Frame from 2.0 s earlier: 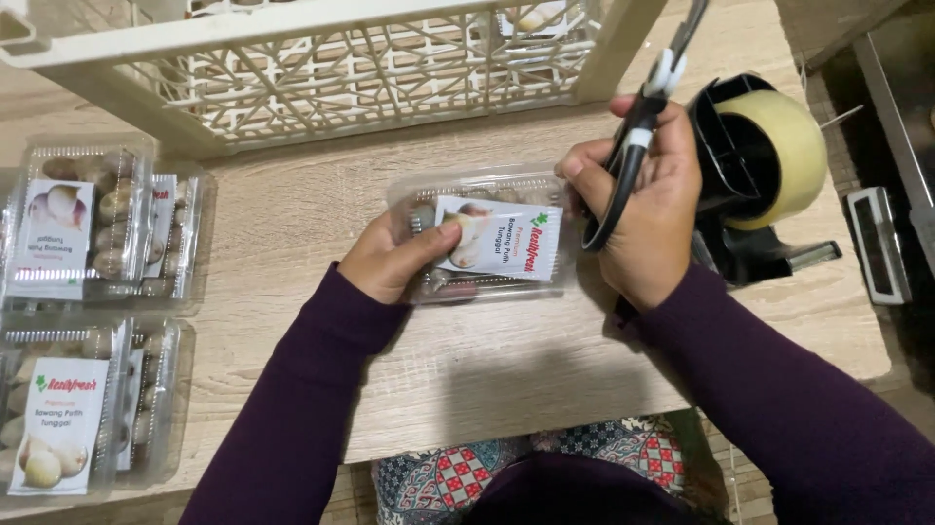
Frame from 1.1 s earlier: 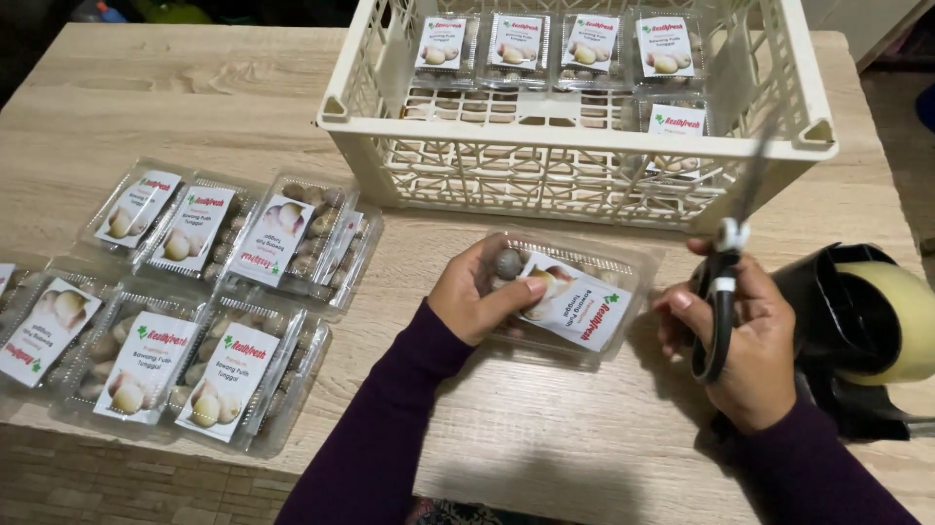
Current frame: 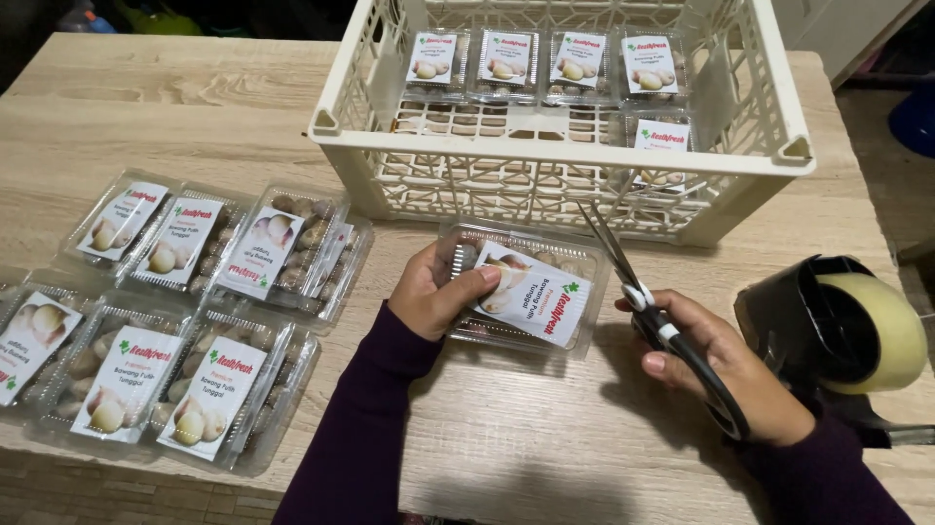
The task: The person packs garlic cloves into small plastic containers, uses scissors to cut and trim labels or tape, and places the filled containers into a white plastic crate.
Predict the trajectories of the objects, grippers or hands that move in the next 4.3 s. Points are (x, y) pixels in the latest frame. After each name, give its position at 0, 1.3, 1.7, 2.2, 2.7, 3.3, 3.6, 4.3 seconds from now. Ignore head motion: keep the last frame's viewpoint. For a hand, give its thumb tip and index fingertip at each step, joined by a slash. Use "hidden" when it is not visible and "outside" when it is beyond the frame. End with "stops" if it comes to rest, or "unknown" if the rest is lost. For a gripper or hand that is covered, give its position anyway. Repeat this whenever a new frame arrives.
clear plastic garlic container with label: (522, 290) (510, 301) (497, 302) (499, 308) (510, 327) (547, 374) (550, 400) (558, 415)
black and white scissors: (654, 321) (648, 331) (639, 331) (633, 333) (632, 304) (593, 285) (601, 282) (601, 282)
left hand: (496, 272)/(490, 266) (479, 278)/(476, 258) (470, 279)/(466, 257) (471, 285)/(472, 261) (489, 307)/(489, 280) (541, 341)/(555, 321) (555, 367)/(562, 354) (556, 388)/(563, 365)
right hand: (643, 360)/(626, 307) (639, 373)/(626, 319) (635, 380)/(621, 328) (630, 383)/(612, 336) (623, 357)/(622, 289) (613, 329)/(594, 288) (589, 356)/(564, 315) (577, 340)/(568, 341)

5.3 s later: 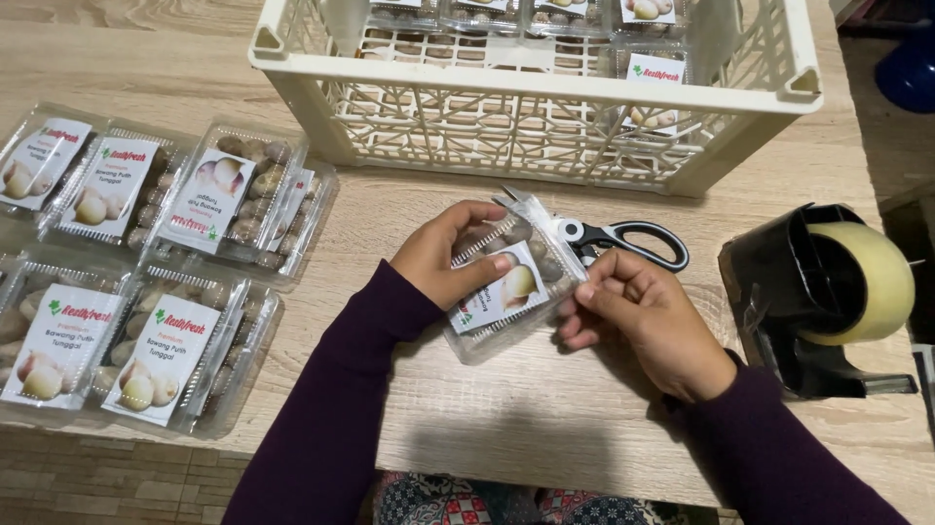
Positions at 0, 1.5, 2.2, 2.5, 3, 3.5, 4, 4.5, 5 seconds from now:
clear plastic garlic container with label: (504, 280) (504, 286) (520, 330) (513, 337) (509, 337) (494, 346) (493, 338) (496, 342) (481, 362)
left hand: (514, 266)/(506, 214) (516, 277)/(519, 219) (531, 318)/(550, 264) (528, 329)/(543, 276) (526, 327)/(540, 276) (539, 334)/(532, 292) (538, 327)/(532, 284) (536, 299)/(540, 291) (522, 296)/(530, 306)
right hand: (578, 286)/(581, 284) (570, 316)/(575, 281) (584, 304)/(580, 273) (580, 317)/(583, 290) (577, 313)/(582, 294) (556, 319)/(554, 294) (558, 304)/(559, 293) (562, 312)/(572, 277) (541, 325)/(538, 289)

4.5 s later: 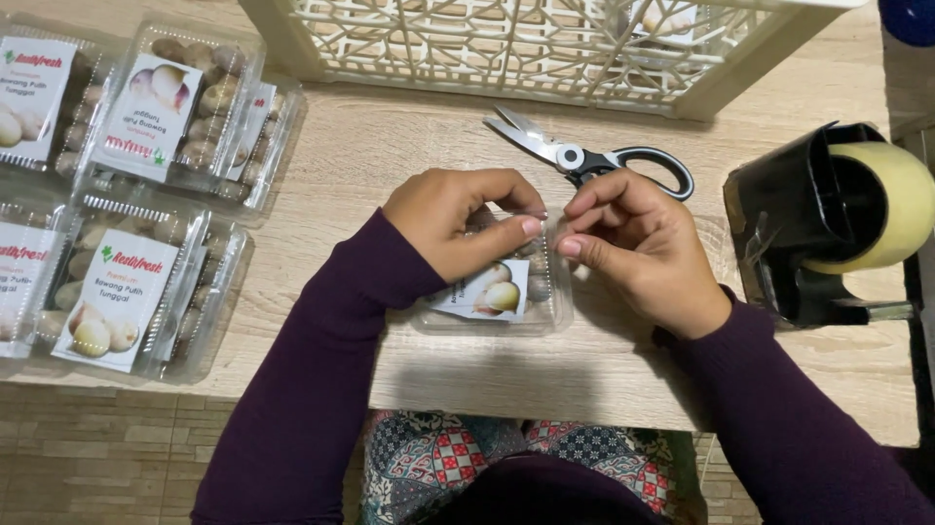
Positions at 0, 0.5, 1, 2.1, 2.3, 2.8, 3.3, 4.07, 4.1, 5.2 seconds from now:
clear plastic garlic container with label: (489, 277) (476, 298) (474, 300) (531, 281) (539, 261) stops
strip of clear tape: hidden hidden hidden hidden hidden hidden (925, 393) (812, 402) (815, 400) (801, 399)
left hand: (536, 228)/(539, 220) (518, 227)/(526, 238) (519, 226)/(524, 238) (586, 350)/(611, 360) (561, 347)/(588, 352) (857, 367)/(822, 310) (852, 356)/(803, 306) (825, 367)/(794, 374) (834, 370)/(803, 373) (835, 369)/(816, 358)
right hand: (560, 245)/(573, 207) (538, 258)/(536, 219) (535, 260)/(539, 242) (928, 320)/(880, 307) (923, 321)/(890, 319) (889, 303)/(873, 312) outside (811, 437)/(792, 437) (810, 437)/(790, 436) (801, 427)/(779, 421)

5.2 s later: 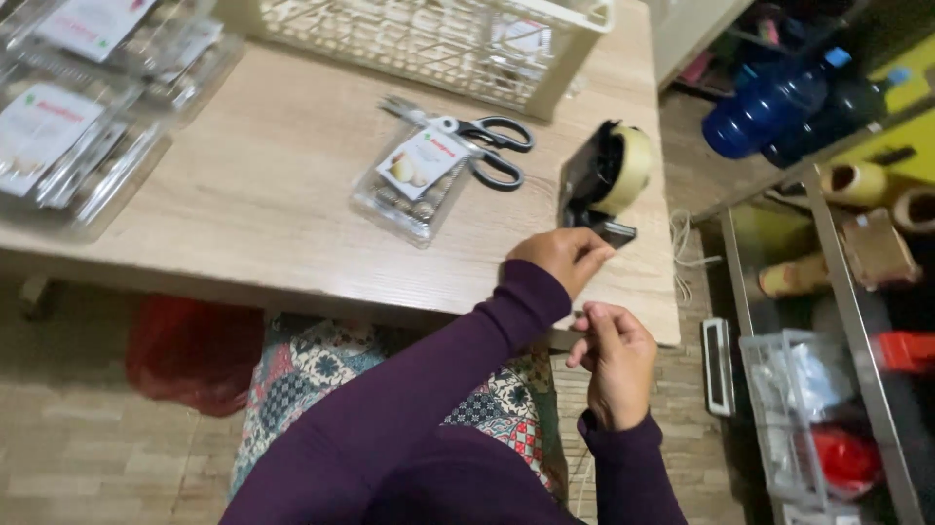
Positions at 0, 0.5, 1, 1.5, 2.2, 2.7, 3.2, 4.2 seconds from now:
strip of clear tape: (596, 283) (601, 296) (581, 319) (546, 308) (510, 332) (544, 362) (459, 306) (450, 235)
left hand: (610, 249)/(604, 251) (602, 261)/(596, 266) (579, 319)/(580, 308) (547, 323)/(533, 296) (501, 353)/(502, 325) (502, 348)/(522, 333) (424, 288)/(396, 255) (409, 232)/(389, 199)
right hand: (598, 305)/(587, 308) (593, 316)/(586, 322) (563, 331)/(559, 329) (544, 336)/(551, 302) (571, 361)/(584, 374) (601, 388)/(607, 393) (495, 316)/(506, 316) (495, 244)/(519, 211)

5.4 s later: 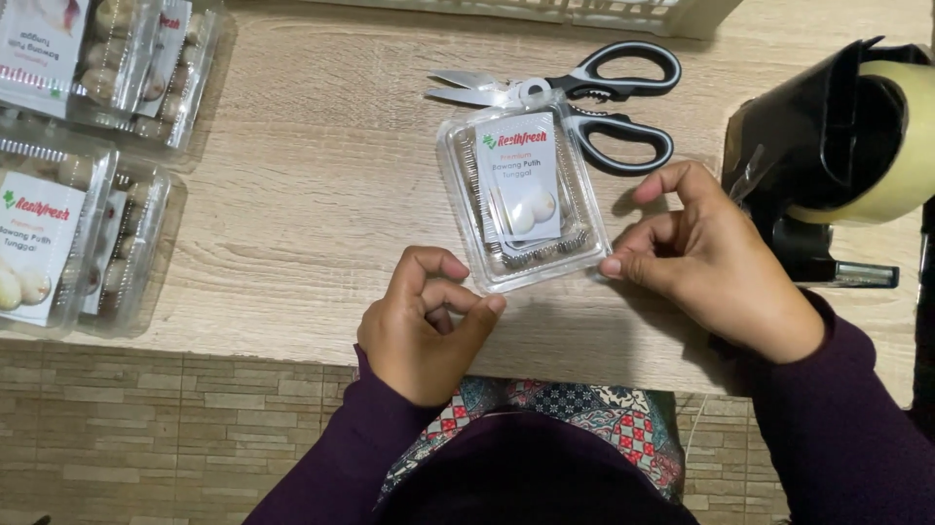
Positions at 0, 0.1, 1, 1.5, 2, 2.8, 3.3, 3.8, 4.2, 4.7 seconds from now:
clear plastic garlic container with label: (523, 190) (523, 190) (519, 187) (494, 163) (482, 180) (421, 106) (424, 106) (428, 109) (430, 104) (430, 101)
strip of clear tape: (551, 287) (551, 287) (542, 279) (523, 249) (498, 273) (458, 188) (457, 178) stops
left hand: (500, 299)/(458, 282) (500, 300)/(460, 286) (493, 288)/(460, 274) (476, 252)/(439, 224) (455, 211)/(435, 172) (475, 204)/(470, 112) (477, 194)/(475, 106) (467, 195)/(475, 106) (464, 189)/(478, 100) (456, 190)/(475, 97)
right hand: (610, 267)/(640, 208) (611, 264)/(639, 207) (597, 258)/(623, 205) (573, 231)/(599, 179) (604, 149)/(586, 140) (510, 166)/(513, 156) (478, 177)/(494, 167) (493, 160)/(510, 164) (466, 172)/(495, 173) (492, 143)/(508, 160)

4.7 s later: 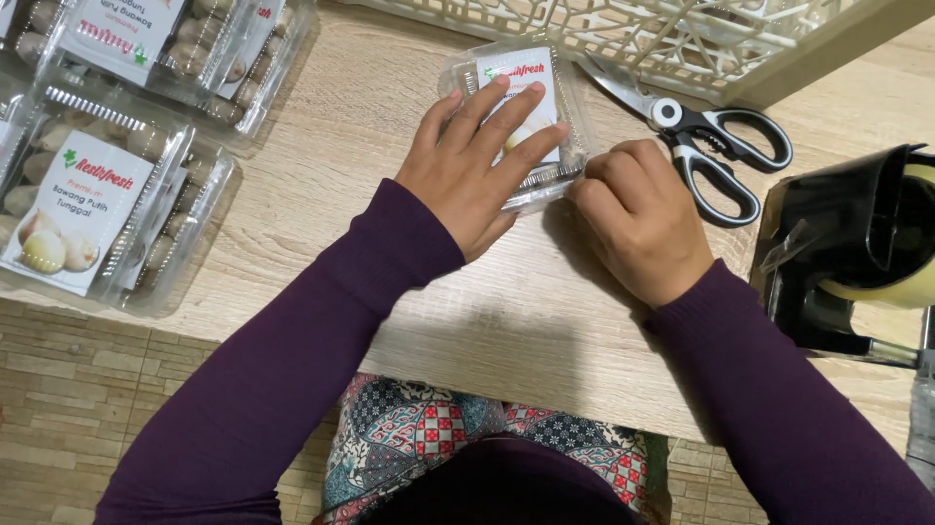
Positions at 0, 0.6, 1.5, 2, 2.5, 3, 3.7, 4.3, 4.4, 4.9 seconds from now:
clear plastic garlic container with label: (516, 125) (541, 144) (525, 136) stops
strip of clear tape: hidden hidden hidden (921, 338) (915, 408) (897, 469) (817, 422) (824, 420) (814, 425) (797, 474)
left hand: (512, 211)/(559, 129) (519, 221)/(528, 122) (840, 372)/(816, 315) (826, 362)/(809, 321) (824, 358)/(799, 319) (828, 359)/(812, 324) (857, 402)/(821, 372) (852, 376)/(843, 386) (828, 383)/(828, 385) outside/(862, 517)
right hand: (576, 174)/(586, 193) (630, 173)/(649, 154) (919, 335)/(861, 326) outside/(929, 359) outside (921, 509)/(912, 523) (825, 453)/(806, 445) (823, 443)/(799, 446) (821, 452)/(795, 461) (754, 459)/(727, 446)

